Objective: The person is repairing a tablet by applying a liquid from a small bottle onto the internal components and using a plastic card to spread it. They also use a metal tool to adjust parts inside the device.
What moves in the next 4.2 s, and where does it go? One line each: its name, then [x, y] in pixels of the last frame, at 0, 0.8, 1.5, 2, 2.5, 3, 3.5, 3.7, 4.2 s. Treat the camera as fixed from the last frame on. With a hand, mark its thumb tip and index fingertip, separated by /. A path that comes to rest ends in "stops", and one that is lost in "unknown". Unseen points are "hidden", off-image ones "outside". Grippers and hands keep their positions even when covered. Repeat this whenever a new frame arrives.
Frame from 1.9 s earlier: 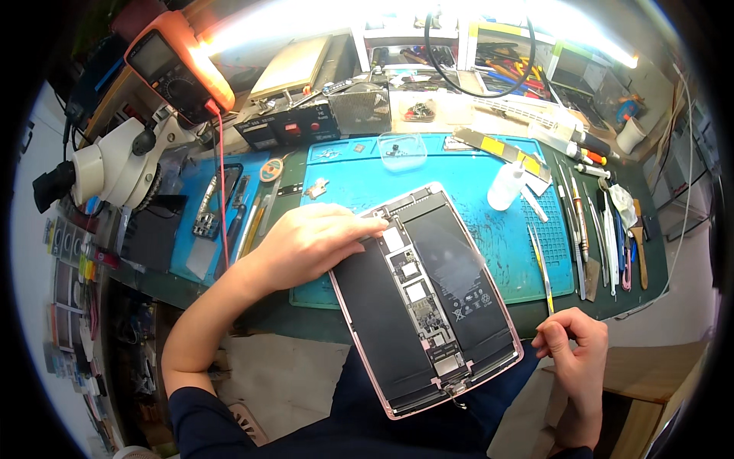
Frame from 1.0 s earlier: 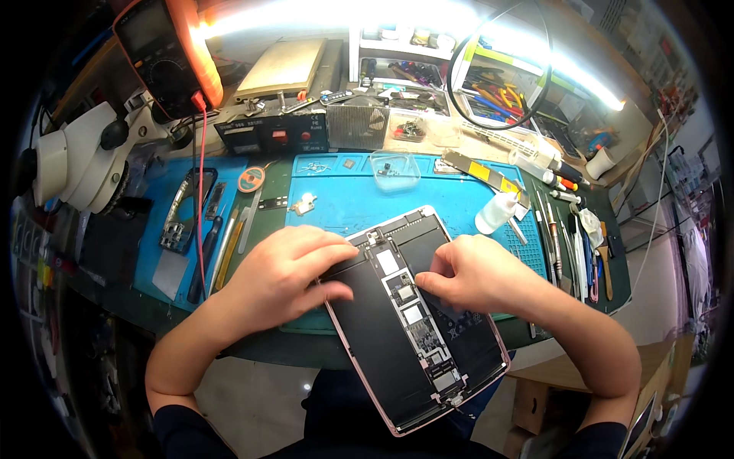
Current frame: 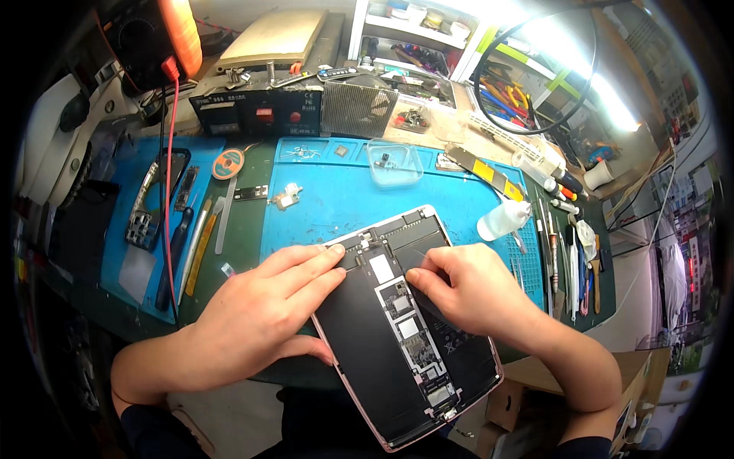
small translucent squeeze bottle: [502, 220] [502, 220] [502, 220] [502, 220] [502, 220] [502, 220] [502, 220] [502, 220] [456, 254]
clear plastic card: [422, 296] [422, 292] [417, 287] [416, 290] [417, 288] [427, 296] [443, 287] stops
left hand: [326, 355]/[339, 275] [326, 356]/[340, 274] [326, 355]/[339, 275] [328, 354]/[339, 276] [328, 354]/[337, 275] [326, 350]/[334, 272] [326, 351]/[334, 275] [329, 349]/[341, 271] [327, 336]/[340, 267]
right hand: [411, 275]/[435, 286] [407, 268]/[429, 275] [405, 265]/[428, 273] [405, 262]/[428, 277] [408, 254]/[428, 272] [406, 253]/[428, 270] [472, 247]/[507, 229] [497, 233]/[533, 191] [487, 266]/[465, 236]

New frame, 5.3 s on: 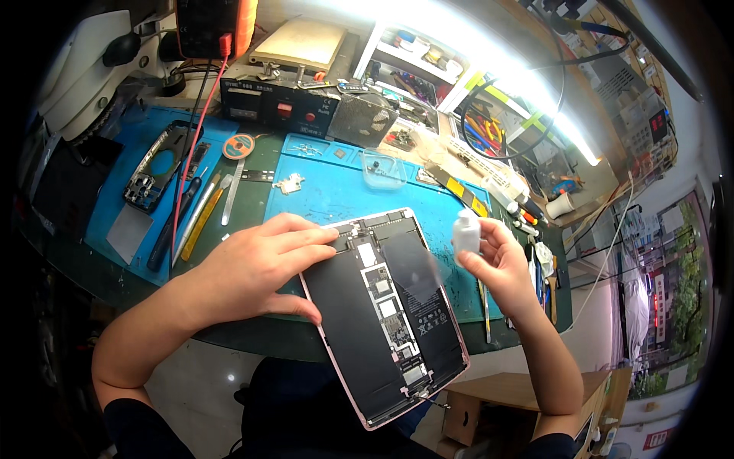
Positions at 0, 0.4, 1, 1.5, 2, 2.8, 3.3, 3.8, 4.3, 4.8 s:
opened pink tablet: [387, 312] [385, 312] [385, 311] [384, 311] [385, 314] [356, 313] [364, 317] [387, 312] stops
clear plastic card: [417, 273] [417, 273] [415, 285] [408, 290] [426, 293] [444, 382] [474, 363] [381, 438] [365, 371] [353, 362]
left hand: [311, 319]/[332, 252] [307, 323]/[333, 250] [309, 322]/[334, 244] [309, 322]/[329, 244] [305, 317]/[326, 243] [260, 237]/[257, 260] [255, 365]/[262, 349] [330, 427]/[334, 429] [328, 399]/[319, 389] [327, 382]/[303, 301]
right hand: [459, 255]/[465, 224] [475, 253]/[487, 218] [386, 259]/[405, 273] [391, 257]/[403, 270] [421, 272]/[436, 283] [443, 369]/[421, 377] [473, 352]/[469, 335] [387, 435]/[385, 408] [389, 373]/[376, 353] [376, 357]/[364, 337]

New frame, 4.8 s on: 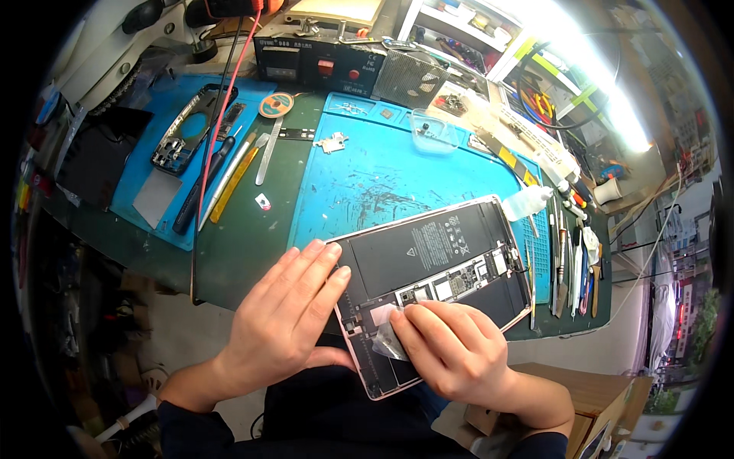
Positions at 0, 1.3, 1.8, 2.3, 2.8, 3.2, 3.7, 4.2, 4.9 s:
opened pink tablet: [430, 291] [428, 290] [415, 278] [404, 253] [417, 251] [413, 256] stops
small translucent squeeze bottle: [525, 203] [525, 203] [525, 203] [525, 203] [525, 203] [525, 203] [528, 178] [240, 194] [250, 214]
clear plastic card: [390, 340] [385, 335] [584, 254] [554, 266] hidden hidden hidden hidden hidden
thin metal pry tool: hidden hidden hidden hidden [563, 261] [553, 248] [567, 254] [582, 261] [384, 259]
left hand: [360, 360]/[342, 270] [365, 346]/[336, 262] [333, 365]/[344, 374] [287, 319]/[282, 303] [311, 317]/[285, 246] [317, 294]/[297, 222] [531, 196]/[529, 165] [246, 202]/[244, 143] [323, 356]/[299, 290]
right hand: [415, 337]/[405, 314] [417, 330]/[396, 312] [579, 283]/[587, 267] [579, 276]/[581, 277] [554, 280]/[558, 282] [555, 275]/[557, 278] [556, 275]/[561, 279] [590, 283]/[583, 273] [450, 288]/[422, 257]

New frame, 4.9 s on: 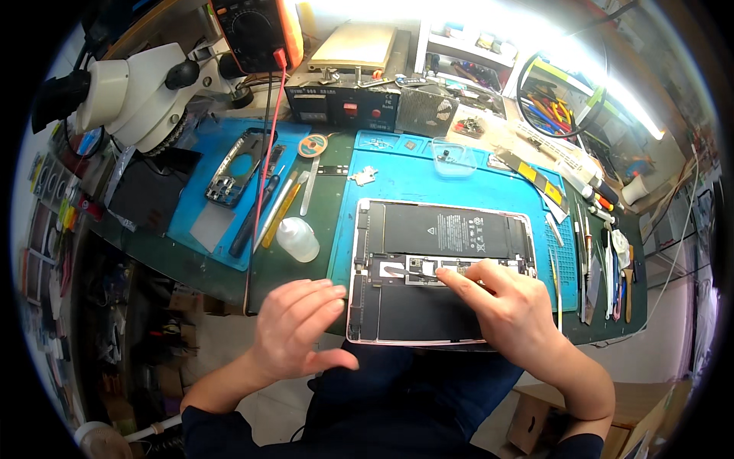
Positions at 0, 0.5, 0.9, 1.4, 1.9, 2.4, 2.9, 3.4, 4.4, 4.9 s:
small translucent squeeze bottle: [297, 239] [297, 239] [297, 239] [297, 239] [297, 239] [297, 239] [297, 239] [304, 240] [361, 251] [365, 251]
thin metal pry tool: [415, 274] [413, 286] [417, 288] [413, 289] [412, 284] [407, 282] [403, 279] [401, 278] stops
left hand: [360, 360]/[339, 301] [366, 345]/[359, 299] [369, 344]/[360, 300] unknown
right hand: [477, 299]/[448, 271] [453, 335]/[436, 292] [455, 342]/[442, 297] [447, 340]/[434, 300] [453, 329]/[435, 290] [448, 328]/[431, 287] [442, 321]/[427, 282] [440, 319]/[423, 281] [430, 312]/[427, 288] [435, 320]/[421, 279]

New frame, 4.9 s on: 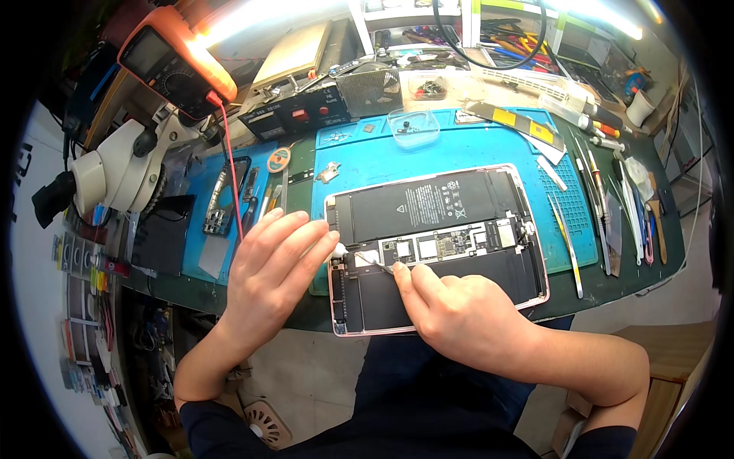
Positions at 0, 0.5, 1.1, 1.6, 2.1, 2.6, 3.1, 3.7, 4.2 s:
small translucent squeeze bottle: [334, 249] [340, 250] [272, 245] stops
thin metal pry tool: [380, 265] [380, 265] [383, 266] [388, 266] [386, 264] [398, 270] [401, 261] [399, 268] [397, 261]
left hand: [310, 261]/[329, 233] [314, 261]/[336, 235] [281, 257]/[259, 224] [381, 343]/[327, 270] [385, 340]/[328, 270] [388, 346]/[324, 270] stops
right hand: [432, 303]/[406, 264] [420, 295]/[414, 271] [436, 302]/[407, 265] [439, 302]/[413, 264] [438, 297]/[403, 257] [461, 297]/[419, 264] [461, 283]/[419, 254] [451, 307]/[415, 267] [452, 284]/[413, 254]

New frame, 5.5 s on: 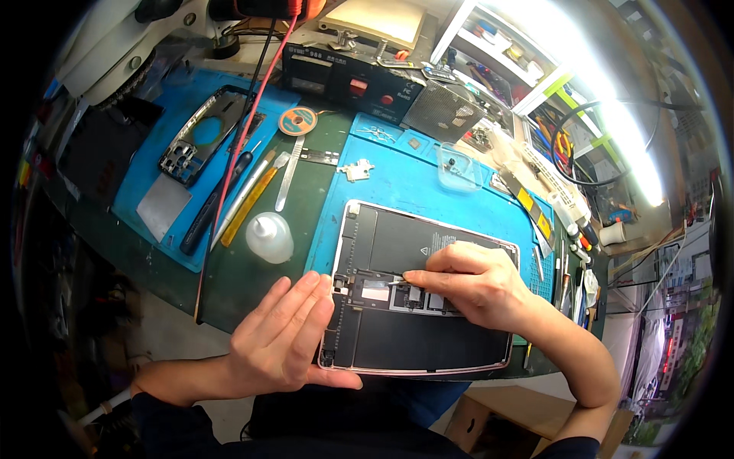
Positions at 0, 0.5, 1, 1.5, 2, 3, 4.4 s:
small translucent squeeze bottle: [270, 236] [270, 236] [270, 236] [270, 236] [275, 264] [373, 287] [263, 242]
left hand: [363, 381]/[327, 292] [363, 383]/[328, 297] [361, 380]/[325, 291] [255, 279]/[202, 205] [271, 278]/[282, 227] [333, 290]/[360, 272] [272, 274]/[222, 189]
right hand: [443, 289]/[411, 276] [439, 283]/[404, 277] [437, 271]/[401, 275] [431, 274]/[403, 274] [433, 267]/[400, 272] [424, 270]/[400, 271] [426, 262]/[393, 268]

